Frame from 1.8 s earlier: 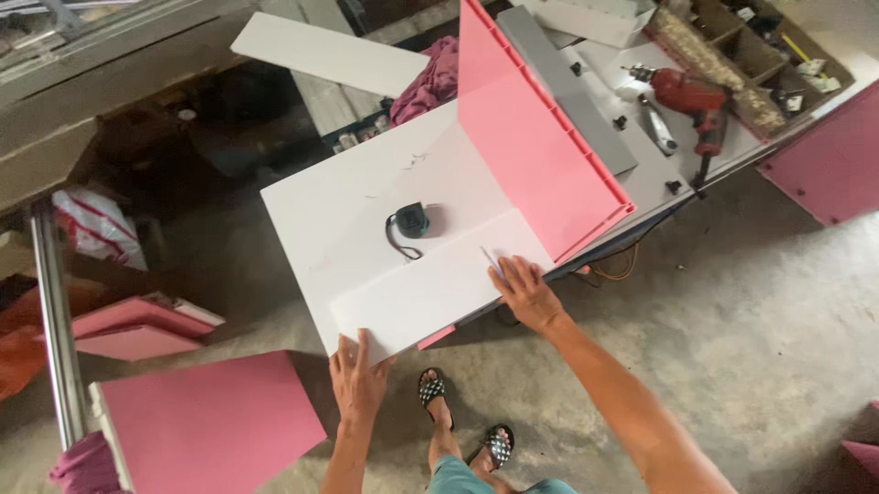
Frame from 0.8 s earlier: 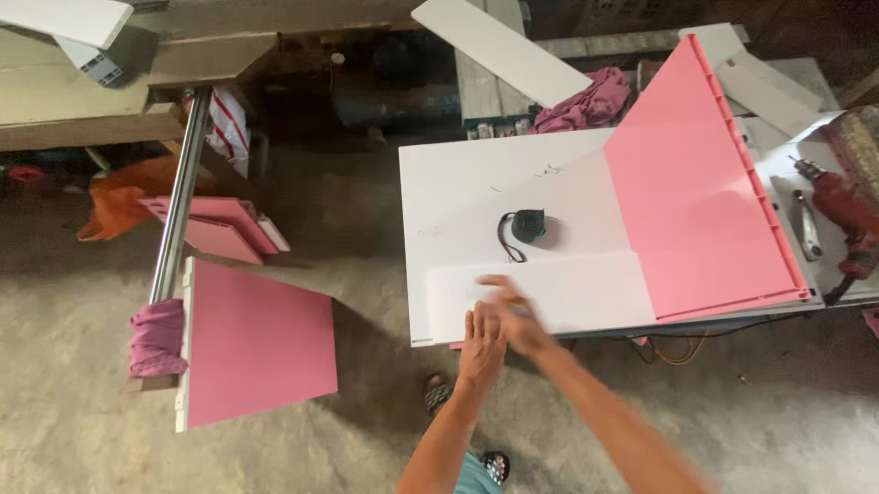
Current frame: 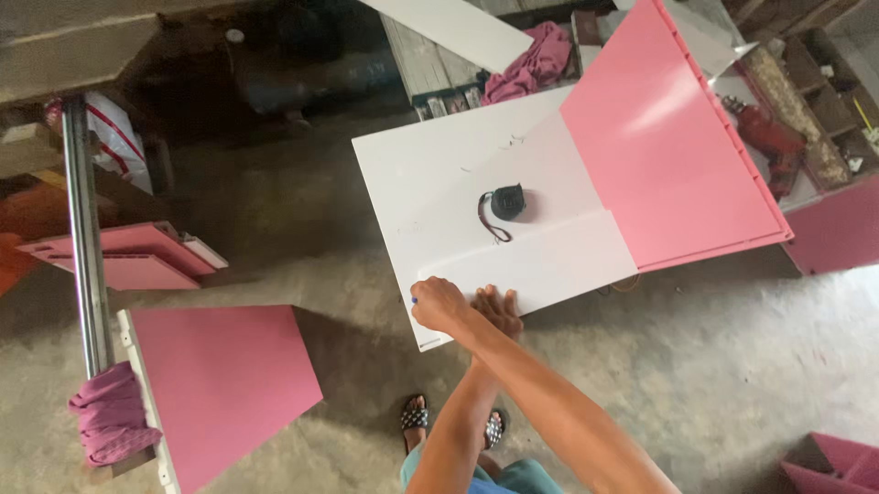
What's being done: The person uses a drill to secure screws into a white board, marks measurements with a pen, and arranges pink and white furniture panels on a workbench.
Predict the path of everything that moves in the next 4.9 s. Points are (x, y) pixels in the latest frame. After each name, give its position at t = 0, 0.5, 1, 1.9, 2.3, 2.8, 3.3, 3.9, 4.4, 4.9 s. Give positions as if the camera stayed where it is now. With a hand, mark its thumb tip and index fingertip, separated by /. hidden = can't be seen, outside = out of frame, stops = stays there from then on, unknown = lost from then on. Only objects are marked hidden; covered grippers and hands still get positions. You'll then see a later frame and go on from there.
wide white board: (529, 268) (525, 269) (522, 268) (539, 269) (535, 303) (841, 386) (795, 225) (670, 143) stops
narrow grey strip: (681, 103) (681, 103) (681, 103) (681, 103) (681, 103) (681, 103) (681, 103) (681, 103) (681, 103) (682, 85)
blue pen: (416, 299) (428, 300) (421, 302) (554, 382) (529, 365) outside (813, 298) (699, 188) hidden hidden
left hand: (507, 300)/(505, 289) (507, 303)/(505, 287) (498, 311)/(501, 288) (465, 299)/(461, 263) (464, 354)/(465, 332) (464, 294)/(466, 268) (519, 233)/(520, 198) (521, 224)/(509, 185) stops
right hand: (420, 305)/(423, 308) (429, 305)/(433, 313) (428, 306)/(431, 312) (548, 349)/(545, 360) (521, 353)/(513, 358) outside (805, 290)/(795, 289) (701, 179)/(688, 183) (738, 175)/(732, 179) (681, 158)/(706, 157)

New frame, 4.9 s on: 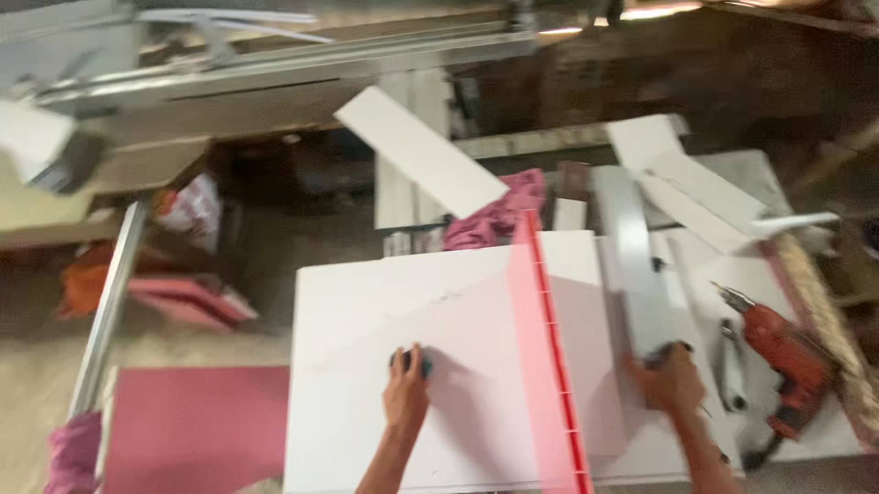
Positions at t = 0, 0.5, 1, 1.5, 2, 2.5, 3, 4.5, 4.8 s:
black and green tape measure: (416, 364) (436, 368) stops
narrow grey strip: (633, 274) (735, 293) (282, 416) (279, 397) (282, 391) stops
left hand: (423, 384)/(416, 344) (436, 391)/(425, 349) (267, 382)/(280, 358) (300, 376)/(292, 367) (299, 374)/(285, 359) (300, 368)/(294, 370) (300, 371)/(297, 366) (302, 369)/(303, 363) (305, 367)/(301, 357)
right hand: (624, 357)/(665, 360) (716, 481)/(731, 451) outside outside outside outside outside outside outside

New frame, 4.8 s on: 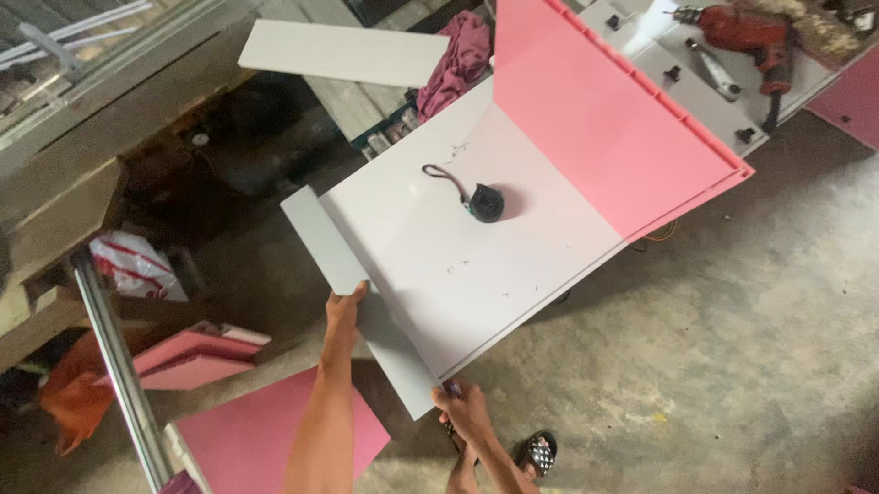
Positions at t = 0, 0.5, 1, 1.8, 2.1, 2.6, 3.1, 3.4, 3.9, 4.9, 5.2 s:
black and green tape measure: (485, 203) (485, 203) (485, 203) (485, 203) (485, 203) (485, 203) (485, 203) (489, 197) (427, 322) (428, 88) outside
narrow grey strip: (363, 302) (366, 304) (368, 305) (366, 300) (362, 293) (368, 291) (490, 264) (553, 268) (509, 210) (499, 203) (499, 203)
blue pen: (452, 390) (480, 386) (378, 225) (390, 282) (446, 347) (478, 386) (590, 390) (627, 412) (561, 325) (784, 299) (775, 208)
left hand: (364, 283)/(352, 287) (365, 282)/(354, 282) (369, 278)/(354, 282) (369, 278)/(350, 280) (368, 278)/(350, 280) (366, 276)/(348, 285) (454, 250)/(461, 251) (499, 229)/(497, 187) (427, 309)/(437, 308) (444, 115)/(455, 105) outside
right hand: (435, 390)/(445, 405) (465, 372)/(460, 391) (362, 223)/(362, 224) (386, 278)/(392, 289) (431, 345)/(441, 358) (470, 384)/(472, 393) (568, 373)/(562, 371) (611, 382)/(600, 387) (549, 307)/(549, 317) (770, 240)/(768, 245) (743, 170)/(750, 170)

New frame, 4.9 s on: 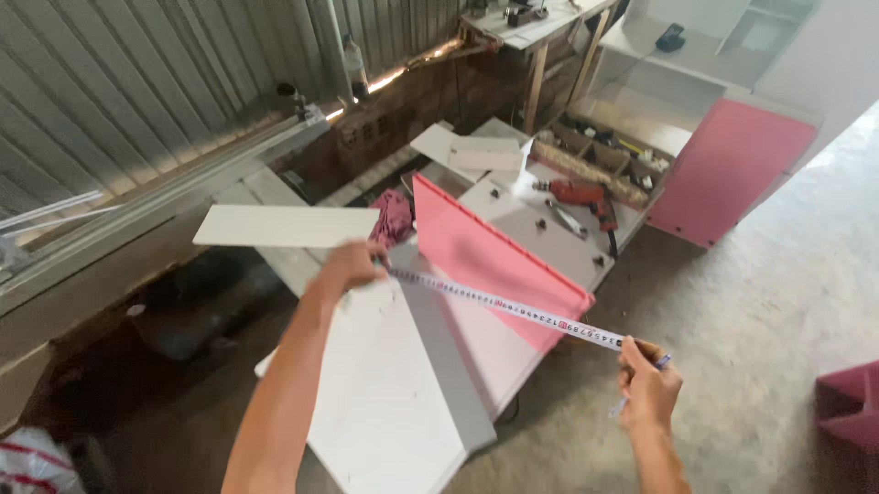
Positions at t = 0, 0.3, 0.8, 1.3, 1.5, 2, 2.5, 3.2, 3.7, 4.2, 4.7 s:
black and green tape measure: (371, 261) (387, 168) (402, 170) (402, 172) (399, 178) (285, 367) (270, 386) (271, 369) (270, 366) stops
blue pen: (643, 384) (615, 321) (611, 318) (610, 318) (612, 320) outside outside outside (387, 477) (373, 438) (396, 462)
left hand: (385, 278)/(392, 269) (412, 185)/(404, 164) (417, 184)/(416, 183) (418, 183)/(415, 181) (414, 187)/(410, 186) (313, 375)/(307, 356) (291, 381)/(287, 377) (297, 374)/(283, 359) (295, 374)/(282, 363) stops
right hand: (621, 343)/(622, 346) (590, 299)/(596, 298) (587, 296)/(586, 295) (587, 296)/(586, 295) (587, 300)/(596, 297) outside outside outside (391, 481)/(374, 477) (385, 435)/(374, 439) (396, 452)/(392, 457)

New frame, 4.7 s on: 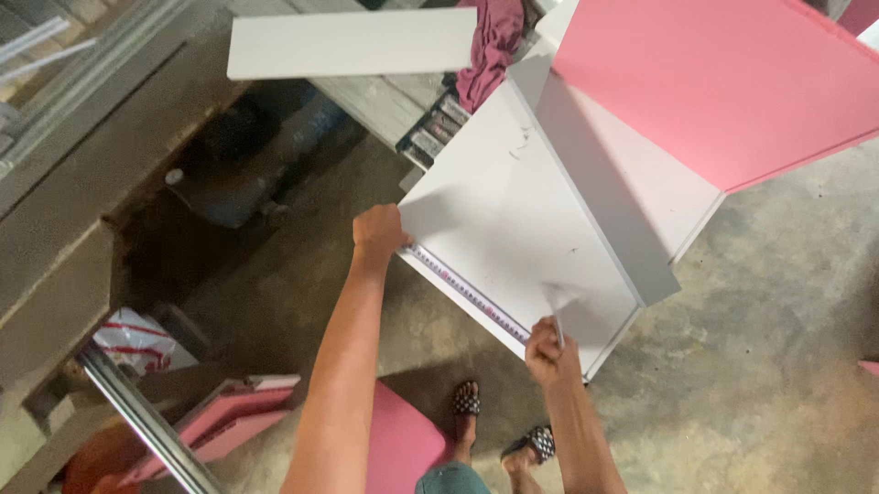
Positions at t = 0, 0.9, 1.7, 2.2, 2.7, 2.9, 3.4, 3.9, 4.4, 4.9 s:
blue pen: (558, 329) (591, 314) (537, 328) (532, 328) (532, 329) (534, 329) (640, 423) (624, 397) (522, 319) (501, 300)
right hand: (553, 319)/(555, 325) (584, 317)/(597, 300) (504, 314)/(505, 315) (504, 314)/(502, 316) (503, 314)/(500, 317) (503, 312)/(502, 316) (604, 392)/(602, 396) (580, 370)/(582, 374) (502, 296)/(494, 291) (686, 396)/(674, 388)

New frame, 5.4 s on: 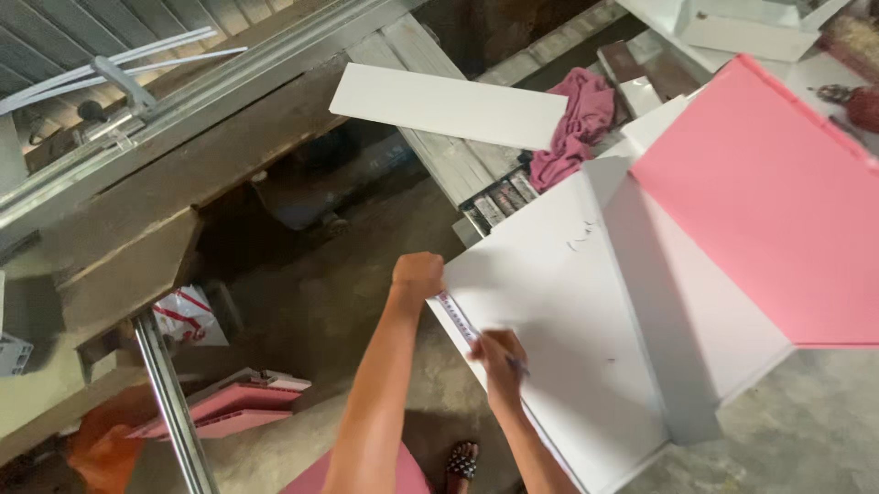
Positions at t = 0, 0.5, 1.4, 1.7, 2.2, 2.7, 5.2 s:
black and green tape measure: (427, 280) (428, 277) (429, 276) (428, 275) (418, 298) outside (591, 336)
blue pen: (511, 361) (483, 319) (479, 320) (479, 320) (673, 460) hidden hidden
left hand: (438, 283)/(431, 280) (438, 282)/(436, 284) (437, 274)/(437, 283) (433, 276)/(434, 283) (440, 295)/(433, 268) (484, 472)/outside (635, 312)/(616, 290)
right hand: (480, 337)/(482, 341) (461, 305)/(460, 307) (459, 304)/(457, 310) (459, 305)/(457, 306) (641, 431)/(646, 412) (725, 435)/(708, 415) outside

